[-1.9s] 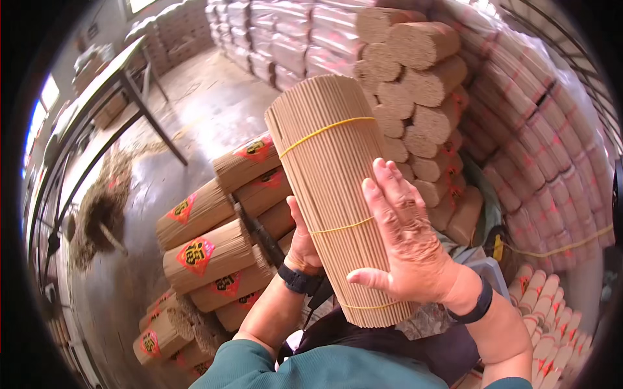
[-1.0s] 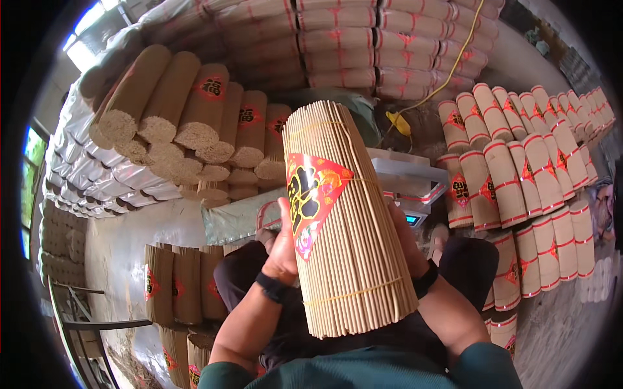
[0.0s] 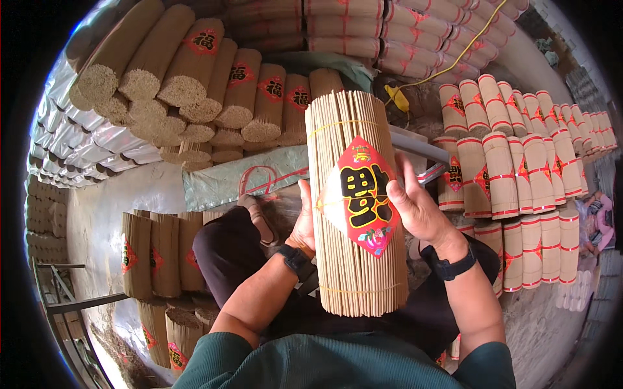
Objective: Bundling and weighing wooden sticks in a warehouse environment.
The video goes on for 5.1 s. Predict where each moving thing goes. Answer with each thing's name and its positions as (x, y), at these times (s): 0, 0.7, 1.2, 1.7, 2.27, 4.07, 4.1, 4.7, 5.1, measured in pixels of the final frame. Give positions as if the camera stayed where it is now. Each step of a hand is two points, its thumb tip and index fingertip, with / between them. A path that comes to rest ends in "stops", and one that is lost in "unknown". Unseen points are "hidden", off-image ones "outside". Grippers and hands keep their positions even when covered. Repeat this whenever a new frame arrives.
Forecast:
bundle of wooden sticks with red diamond label: (356, 202) (328, 206) (327, 207) (330, 211) (338, 209) (324, 225) (324, 225) (329, 223) (339, 227)
left hand: (298, 178)/(351, 175) (285, 179)/(340, 166) (287, 179)/(338, 170) (294, 180)/(342, 176) (300, 190)/(338, 189) (313, 246)/(320, 232) (312, 246)/(320, 233) (311, 207)/(315, 183) (344, 227)/(344, 200)
right hand: (399, 181)/(383, 158) (310, 243)/(318, 152) (316, 229)/(329, 142) (323, 202)/(354, 114) (373, 177)/(355, 177) (343, 179)/(321, 195) (345, 179)/(322, 195) (373, 190)/(355, 201) (366, 202)/(356, 212)

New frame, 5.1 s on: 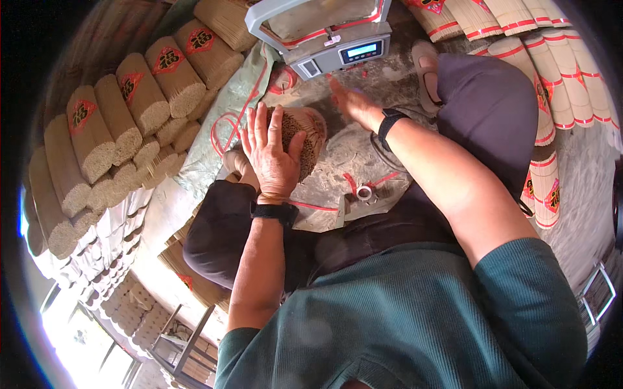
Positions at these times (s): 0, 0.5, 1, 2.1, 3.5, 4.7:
bundle of wooden sticks with red diamond label: (297, 139) (292, 139) (292, 136) (281, 137) (191, 232) (274, 135)
left hand: (306, 134)/(281, 107) (296, 125)/(268, 104) (301, 128)/(278, 102) (239, 142)/(253, 125) unknown
right hand: (327, 81)/(331, 95) (320, 103)/(330, 114) (324, 110)/(334, 119) (273, 97)/(260, 114) (235, 275)/(150, 223) (302, 38)/(273, 94)

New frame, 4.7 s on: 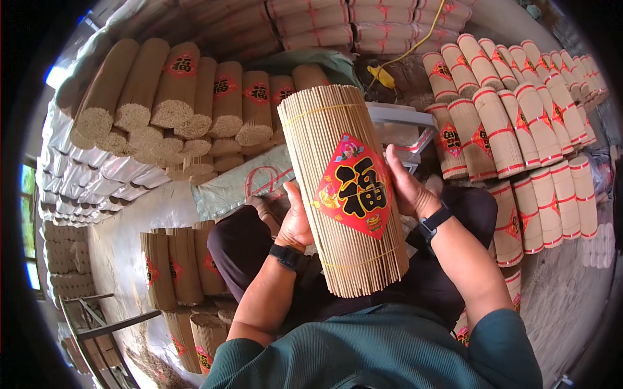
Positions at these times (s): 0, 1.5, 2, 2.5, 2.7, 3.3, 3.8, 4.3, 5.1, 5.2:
bundle of wooden sticks with red diamond label: (344, 190) (361, 195) (368, 194) (374, 199) (378, 201) (379, 185) (377, 189) (382, 186) stops
left hand: (283, 183)/(334, 172) (331, 179)/(352, 179) (342, 175)/(358, 173) (357, 182)/(365, 182) (361, 182)/(368, 184) (363, 168)/(367, 173) (364, 171)/(367, 176) (366, 165)/(371, 173) (374, 188)/(379, 193) (374, 190)/(378, 193)
right hand: (390, 146)/(350, 167) (389, 168)/(369, 170) (395, 170)/(377, 170) (399, 179)/(386, 174) (401, 180)/(389, 178) (398, 168)/(388, 168) (398, 171)/(387, 173) (404, 177)/(389, 178) (400, 188)/(392, 183) (397, 190)/(392, 183)

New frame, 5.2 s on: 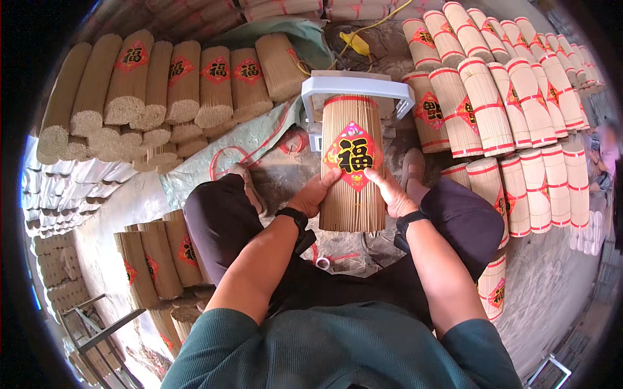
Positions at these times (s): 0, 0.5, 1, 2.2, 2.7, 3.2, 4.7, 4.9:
bundle of wooden sticks with red diamond label: (352, 161) (352, 162) (356, 132) (354, 117) (355, 117) (354, 113) (354, 127) (358, 147)
left hand: (341, 169)/(348, 171) (342, 169)/(346, 170) (341, 141)/(346, 141) (337, 118)/(344, 126) (337, 119)/(338, 129) (346, 145)/(344, 142) (338, 137)/(344, 138) (337, 153)/(346, 158)
right hand: (368, 169)/(363, 160) (367, 171)/(364, 164) (369, 140)/(371, 136) (364, 121)/(364, 124) (367, 118)/(373, 124) (361, 148)/(378, 137) (373, 132)/(370, 134) (377, 144)/(362, 154)

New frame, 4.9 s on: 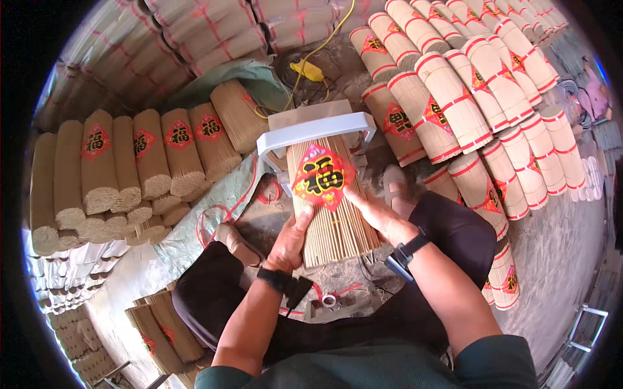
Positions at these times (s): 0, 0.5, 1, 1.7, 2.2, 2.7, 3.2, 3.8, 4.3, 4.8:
bundle of wooden sticks with red diamond label: (329, 193) (298, 268) (263, 235) (354, 166) (294, 204) (303, 230) (328, 231) (329, 208) stops
left hand: (308, 208)/(321, 205) (269, 291)/(290, 274) (244, 330)/(240, 248) (337, 330)/(330, 199) (173, 260)/(235, 180) (247, 220)/(280, 197) (302, 217)/(314, 198) (310, 188)/(312, 184) (307, 186)/(314, 187) (314, 184)/(317, 182)
right hand: (347, 188)/(337, 196) (306, 265)/(297, 270) (328, 170)/(262, 189) (491, 218)/(400, 130) (464, 266)/(392, 202) (342, 208)/(319, 188) (346, 226)/(343, 199) (337, 199)/(337, 190) stops

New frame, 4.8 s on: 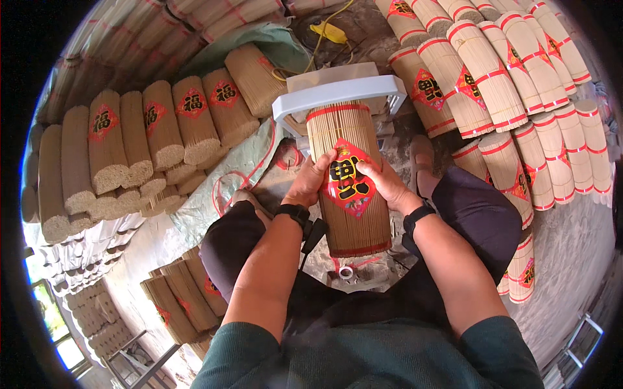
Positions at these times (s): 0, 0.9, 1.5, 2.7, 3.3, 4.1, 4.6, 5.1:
bundle of wooden sticks with red diamond label: (349, 177) (350, 178) (349, 177) (275, 237) (193, 317) (190, 327) (189, 327) (185, 330)
left hand: (334, 151)/(338, 148) (335, 151)/(340, 148) (336, 152)/(341, 148) (199, 229)/(251, 195) (160, 299)/(210, 245) (161, 305)/(214, 268) (167, 295)/(228, 249) (160, 300)/(229, 251)
right hand: (360, 165)/(358, 158) (360, 164)/(357, 158) (360, 165)/(357, 159) (278, 322)/(284, 211) unknown

